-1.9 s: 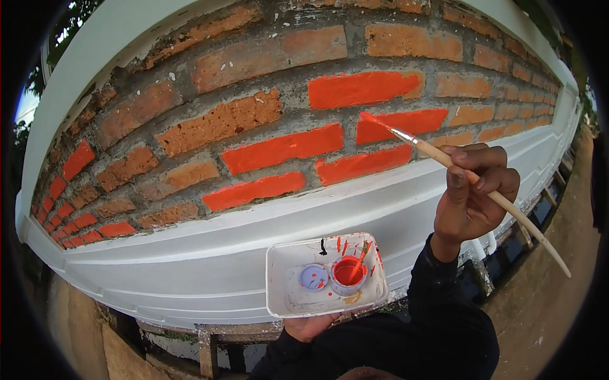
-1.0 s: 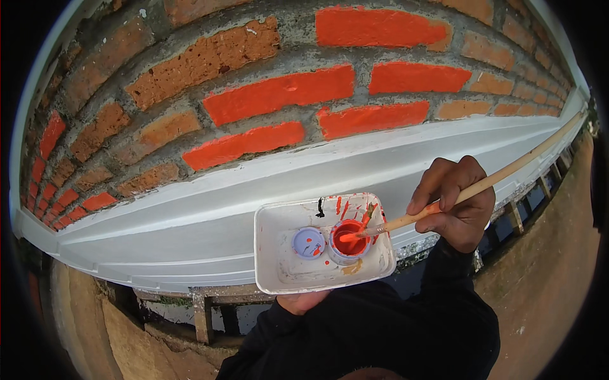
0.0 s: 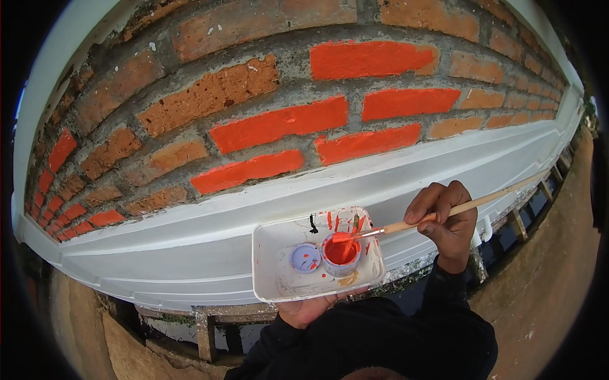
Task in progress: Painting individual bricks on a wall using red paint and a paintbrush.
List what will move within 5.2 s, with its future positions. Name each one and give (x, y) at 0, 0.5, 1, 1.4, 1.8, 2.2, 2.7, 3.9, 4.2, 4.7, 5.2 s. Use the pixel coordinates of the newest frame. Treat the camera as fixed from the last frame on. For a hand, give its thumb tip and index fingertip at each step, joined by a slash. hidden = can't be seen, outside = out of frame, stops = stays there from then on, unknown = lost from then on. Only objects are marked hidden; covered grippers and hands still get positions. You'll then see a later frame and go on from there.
long wooden paintbrush: (442, 215) (432, 217) (425, 209) (500, 160) (489, 177) (500, 174) (496, 179) (504, 177) (501, 190) (512, 185) (519, 186)
left hand: (282, 259)/(327, 241) (276, 254)/(332, 237) (280, 249)/(336, 232) (280, 262)/(326, 245) unknown
right hand: (418, 228)/(440, 216) (440, 219)/(455, 209) (447, 206)/(445, 204) (502, 163)/(510, 167) (467, 145)/(495, 157) (472, 140)/(494, 155) (471, 143)/(496, 159) (479, 138)/(500, 154) (479, 150)/(497, 164) (483, 141)/(506, 154) (490, 145)/(512, 157)

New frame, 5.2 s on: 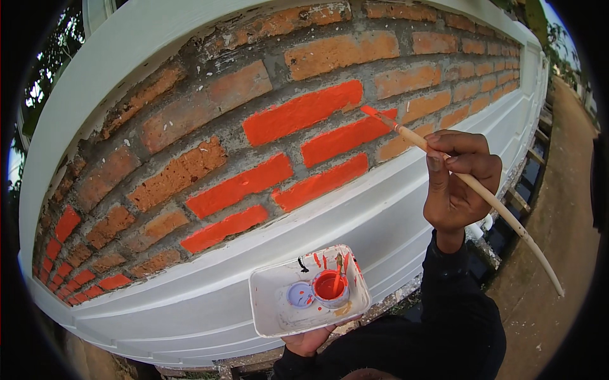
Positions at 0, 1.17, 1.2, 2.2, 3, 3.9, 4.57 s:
long wooden paintbrush: (468, 180) (448, 196) (442, 203) (442, 202) (436, 205) (382, 226) (379, 217)
right hand: (428, 152)/(452, 155) (407, 156)/(427, 166) (394, 159)/(414, 168) (396, 166)/(416, 178) (386, 175)/(409, 186) (346, 206)/(372, 218) (344, 212)/(376, 220)

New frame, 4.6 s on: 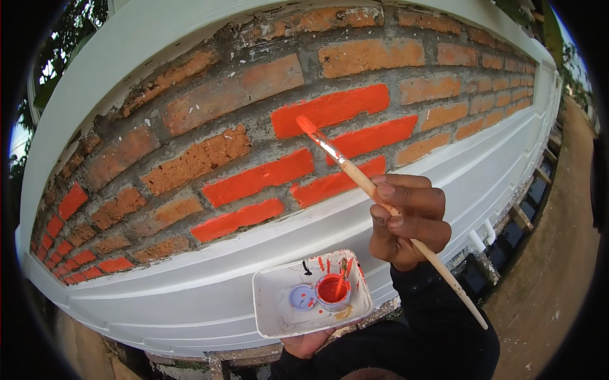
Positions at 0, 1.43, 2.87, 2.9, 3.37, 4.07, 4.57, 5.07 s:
long wooden paintbrush: (397, 218) (423, 216) (402, 253) (399, 254) (414, 256) (422, 238) (412, 258) (431, 247)
right hand: (362, 211)/(394, 220) (408, 207)/(429, 214) (368, 233)/(389, 243) (367, 233)/(388, 244) (375, 231)/(392, 245) (388, 229)/(408, 239) (369, 234)/(384, 241) (408, 223)/(423, 233)

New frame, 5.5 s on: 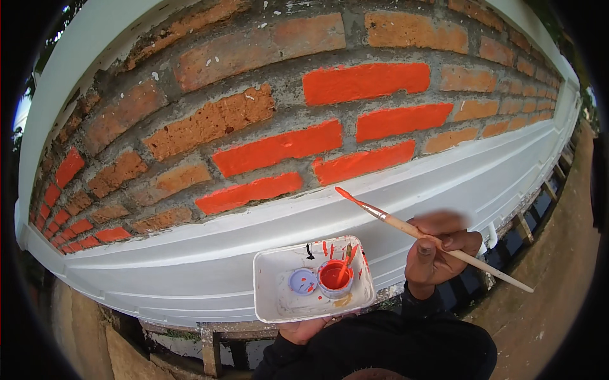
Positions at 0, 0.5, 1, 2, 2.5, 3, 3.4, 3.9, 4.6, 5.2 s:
long wooden paintbrush: (437, 243) (421, 241) (419, 240) (402, 237) (386, 236) (406, 201) (409, 221) (387, 226) (389, 226) (395, 226)
white plastic tray with red paint cup, lid and small brush: (314, 279) (312, 283) (310, 284) (298, 275) (297, 277) (301, 278) hidden hidden (310, 280) (310, 279)
left hand: (290, 287)/(317, 274) (311, 303)/(321, 293) (309, 299)/(316, 282) (262, 279)/(310, 259) (261, 283)/(307, 261) (272, 288)/(308, 271) unknown
right hand: (419, 238)/(444, 240) (397, 258)/(436, 224) (363, 276)/(384, 257) (404, 245)/(421, 237) (405, 241)/(408, 229) (414, 215)/(427, 208) (396, 223)/(421, 232) (368, 227)/(393, 235) (371, 224)/(397, 232) (383, 223)/(408, 230)

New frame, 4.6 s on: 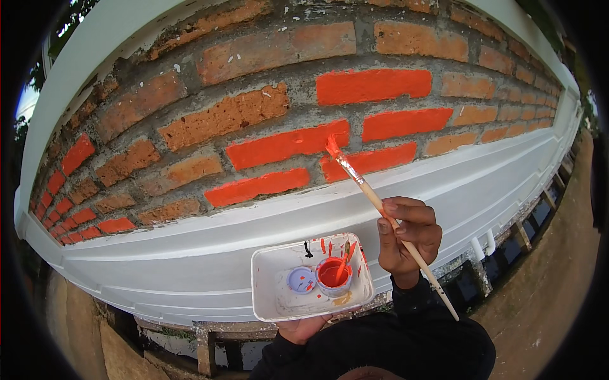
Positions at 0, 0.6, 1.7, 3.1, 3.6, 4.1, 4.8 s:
long wooden paintbrush: (394, 223) (399, 223) (379, 233) (347, 199) (317, 230) (276, 284) (344, 224)
white plastic tray with red paint cup, lid and small brush: (312, 278) (312, 277) (311, 276) (283, 291) (277, 296) hidden hidden
left hand: (277, 281)/(318, 265) (277, 280)/(321, 264) (274, 276)/(320, 260) (265, 296)/(268, 293) (268, 307)/(253, 301) unknown
right hand: (376, 221)/(402, 228) (387, 221)/(411, 228) (359, 224)/(384, 230) (312, 180)/(344, 180) (276, 193)/(288, 201) (228, 217)/(241, 218) (336, 224)/(370, 228)

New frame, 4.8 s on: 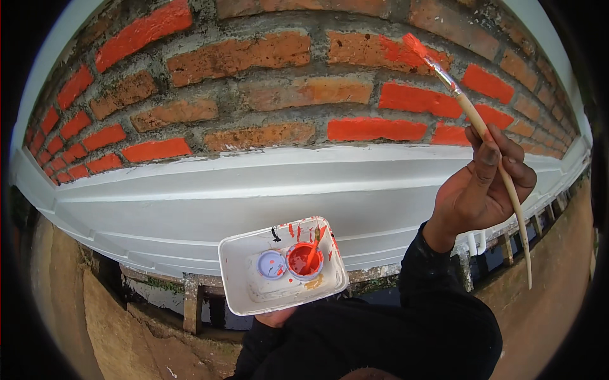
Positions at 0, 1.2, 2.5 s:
long wooden paintbrush: (493, 150) (448, 213) (470, 186)
white plastic tray with red paint cup, lid and small brush: hidden (291, 266) (281, 274)
right hand: (492, 148)/(507, 154) (416, 139)/(447, 152) (416, 147)/(445, 157)

